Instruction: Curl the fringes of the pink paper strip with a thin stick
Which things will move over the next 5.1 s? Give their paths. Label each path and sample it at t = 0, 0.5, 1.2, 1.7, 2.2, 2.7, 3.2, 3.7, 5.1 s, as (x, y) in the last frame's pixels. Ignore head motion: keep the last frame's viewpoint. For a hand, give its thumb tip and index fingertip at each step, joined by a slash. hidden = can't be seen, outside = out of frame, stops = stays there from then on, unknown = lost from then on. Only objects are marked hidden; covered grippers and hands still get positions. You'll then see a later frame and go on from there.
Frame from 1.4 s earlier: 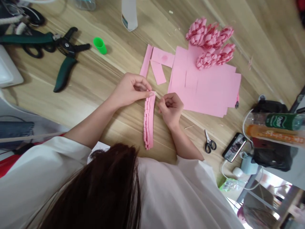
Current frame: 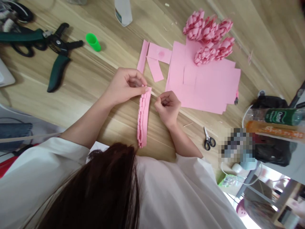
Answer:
fringed pink paper strip: (143, 118) (142, 119) (141, 119) (141, 120) (140, 118) (141, 116) (141, 117) (141, 116) (140, 110)
thin wooden stick: (154, 97) (155, 97) (154, 97) (154, 97) (153, 97) (164, 93) (160, 61) (163, 59) (163, 58)
left hand: (151, 92)/(146, 88) (154, 94)/(148, 90) (154, 95)/(147, 90) (154, 96)/(147, 91) (153, 94)/(146, 89) (149, 84)/(143, 82) (145, 91)/(143, 80) (143, 90)/(141, 78) (144, 87)/(139, 70)
right hand: (157, 99)/(159, 101) (156, 98)/(159, 101) (157, 100)/(158, 103) (157, 101)/(158, 103) (157, 102)/(157, 104) (170, 88)/(170, 92) (167, 59)/(166, 60) (169, 60)/(168, 61) (165, 62)/(168, 63)

